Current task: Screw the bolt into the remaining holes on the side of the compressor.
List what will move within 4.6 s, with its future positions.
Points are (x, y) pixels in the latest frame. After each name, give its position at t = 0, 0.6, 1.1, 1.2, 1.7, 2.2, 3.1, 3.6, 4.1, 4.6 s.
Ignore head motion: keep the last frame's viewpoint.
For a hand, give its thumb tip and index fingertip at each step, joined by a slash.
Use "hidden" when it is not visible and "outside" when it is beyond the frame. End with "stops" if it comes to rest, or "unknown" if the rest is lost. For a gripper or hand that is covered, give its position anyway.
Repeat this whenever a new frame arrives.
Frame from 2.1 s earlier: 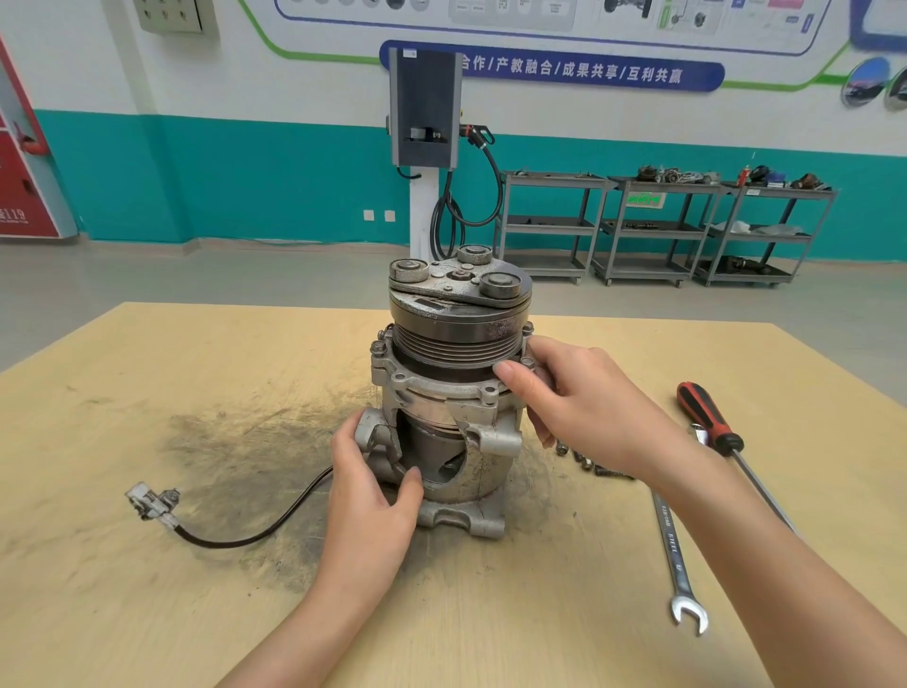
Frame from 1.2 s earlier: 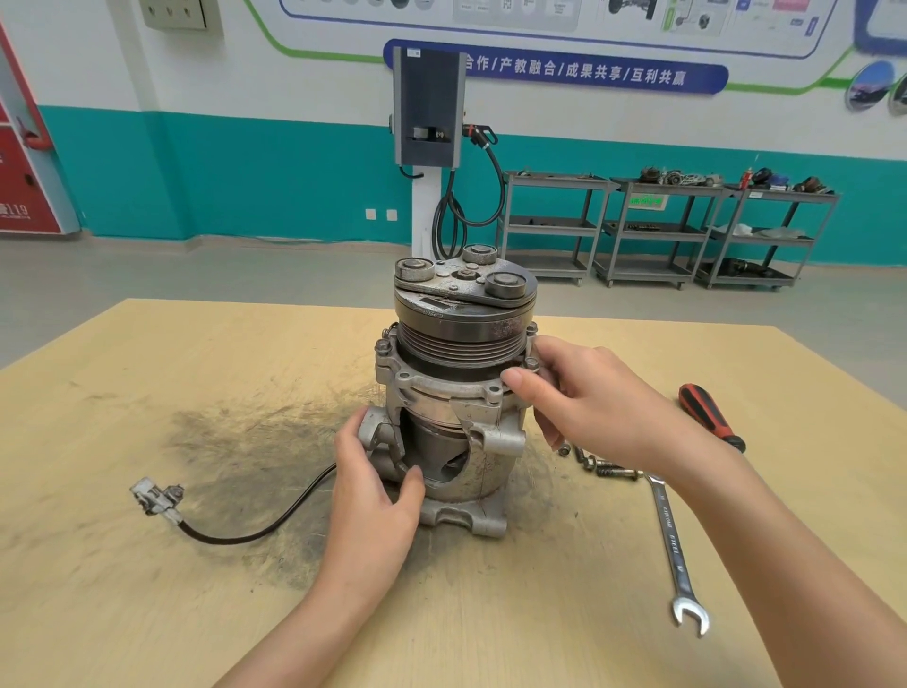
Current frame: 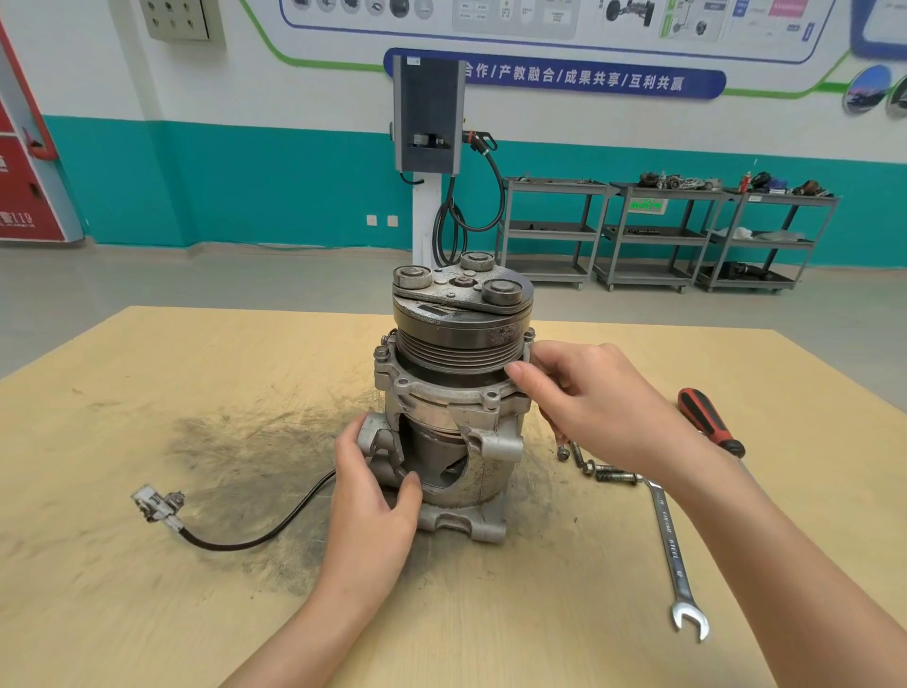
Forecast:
right hand: (507, 359)/(542, 399) (505, 361)/(534, 401) (508, 365)/(543, 399) (505, 365)/(543, 399) (505, 366)/(541, 399) (505, 368)/(541, 402) (508, 369)/(543, 398) (504, 366)/(556, 397) (507, 366)/(544, 392) (503, 389)/(529, 393)

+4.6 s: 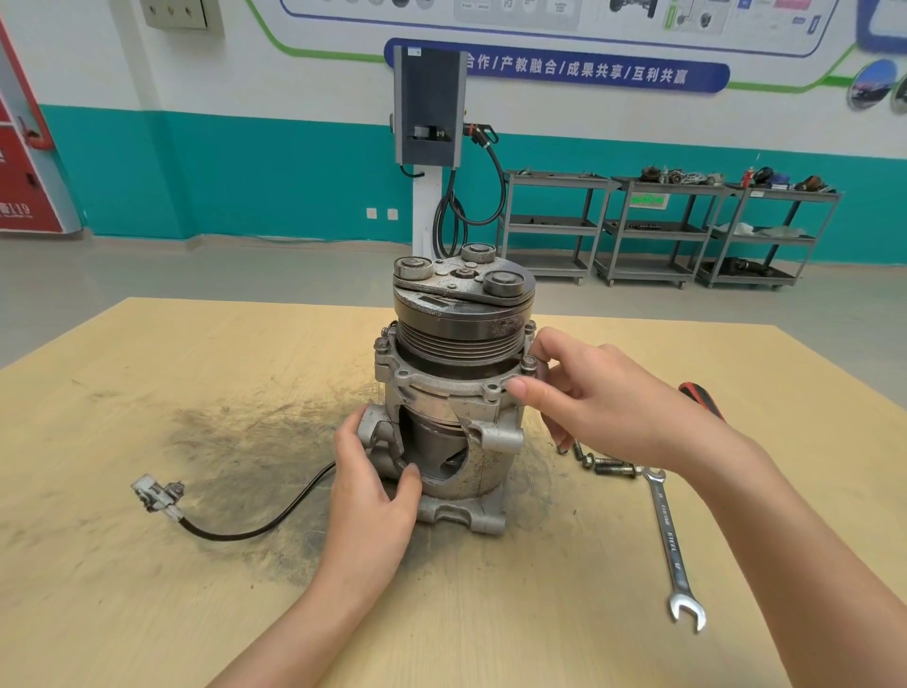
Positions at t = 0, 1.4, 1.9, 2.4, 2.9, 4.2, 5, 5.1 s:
right hand: (503, 381)/(529, 385) (500, 389)/(522, 384) (498, 389)/(520, 385) (498, 386)/(524, 390) (515, 368)/(528, 387) (510, 358)/(545, 382) (515, 355)/(516, 367) (513, 360)/(531, 381)

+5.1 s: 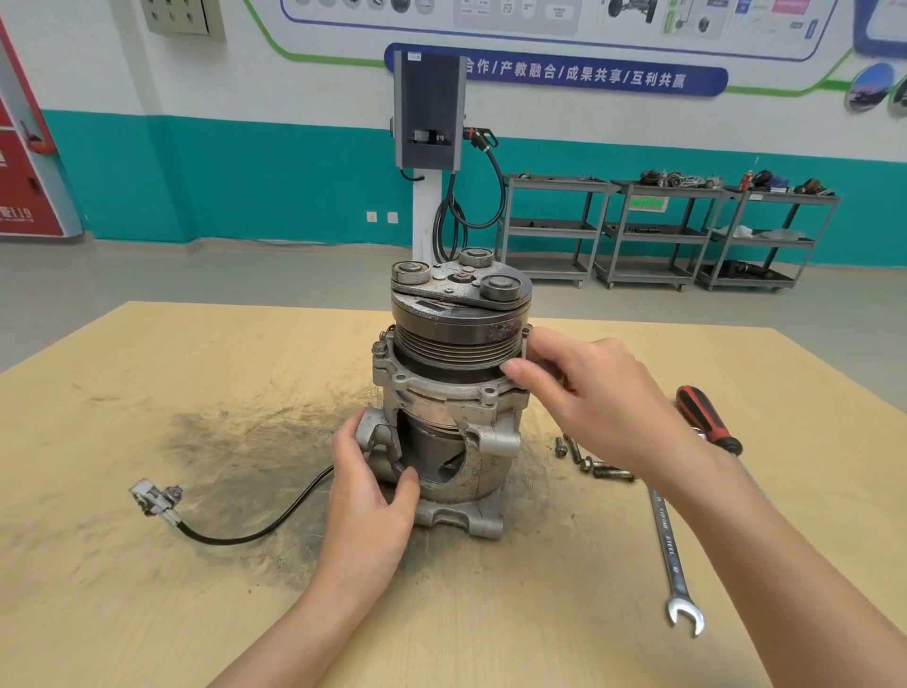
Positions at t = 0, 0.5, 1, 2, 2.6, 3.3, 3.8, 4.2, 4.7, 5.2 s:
right hand: (511, 363)/(529, 384) (517, 357)/(526, 368) (513, 359)/(519, 372) (551, 362)/(549, 381) (531, 430)/(539, 434) (525, 423)/(545, 406) (514, 366)/(530, 376) (509, 358)/(521, 372) (569, 420)/(598, 428) (585, 457)/(612, 451)

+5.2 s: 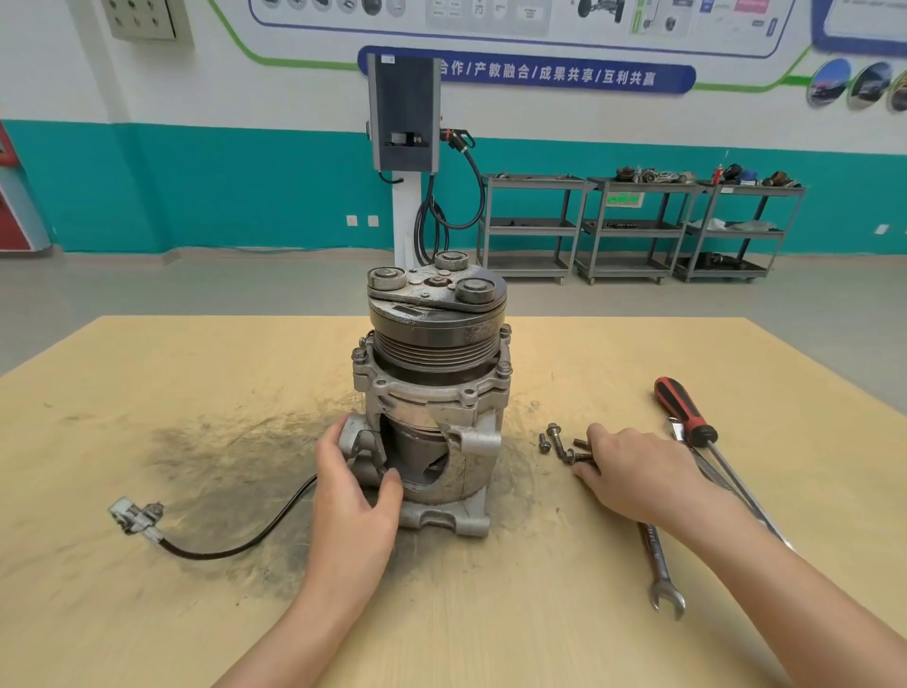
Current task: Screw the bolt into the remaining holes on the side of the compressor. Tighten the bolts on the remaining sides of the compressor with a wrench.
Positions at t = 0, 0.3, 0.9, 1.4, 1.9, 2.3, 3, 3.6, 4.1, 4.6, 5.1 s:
silver open-end wrench: (651, 536) (649, 540) (653, 554) (655, 536) (664, 457) (584, 292) (555, 300) (541, 317) (635, 315) (535, 309) (614, 315)
left hand: (394, 468)/(361, 412) (393, 467)/(360, 412) (392, 467)/(359, 413) (393, 468)/(361, 412) (394, 468)/(359, 410) (395, 470)/(365, 409) (395, 471)/(360, 416) (430, 474)/(363, 394) (453, 492)/(367, 400) (444, 463)/(359, 382) (445, 467)/(370, 392)
right hand: (567, 452)/(593, 445) (538, 458)/(574, 469) (585, 448)/(595, 463) (636, 468)/(645, 486) (648, 408)/(654, 434) (610, 253)/(595, 268) (545, 295)/(535, 322) (538, 308)/(527, 333) (625, 312)/(588, 345) (537, 299)/(525, 332) (584, 313)/(551, 358)

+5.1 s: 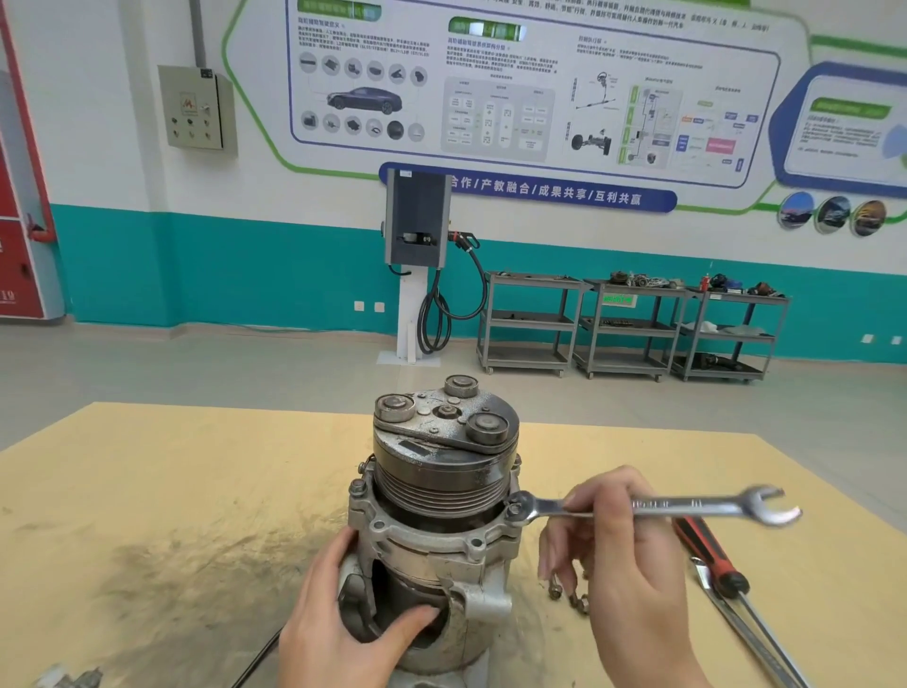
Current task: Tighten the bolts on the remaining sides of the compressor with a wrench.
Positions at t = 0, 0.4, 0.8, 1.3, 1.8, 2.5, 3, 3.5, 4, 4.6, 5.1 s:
silver open-end wrench: (652, 506) (558, 461) (646, 519) (624, 471) (569, 475) (647, 425) (622, 481) (668, 482) (595, 460) (629, 505) (643, 482)
right hand: (607, 471)/(569, 511) (555, 429)/(538, 473) (604, 479)/(567, 515) (610, 453)/(571, 490) (566, 444)/(540, 488) (645, 395)/(598, 451) (618, 485)/(588, 441) (696, 423)/(600, 473) (608, 393)/(571, 462) (637, 443)/(596, 511) (662, 408)/(588, 493)

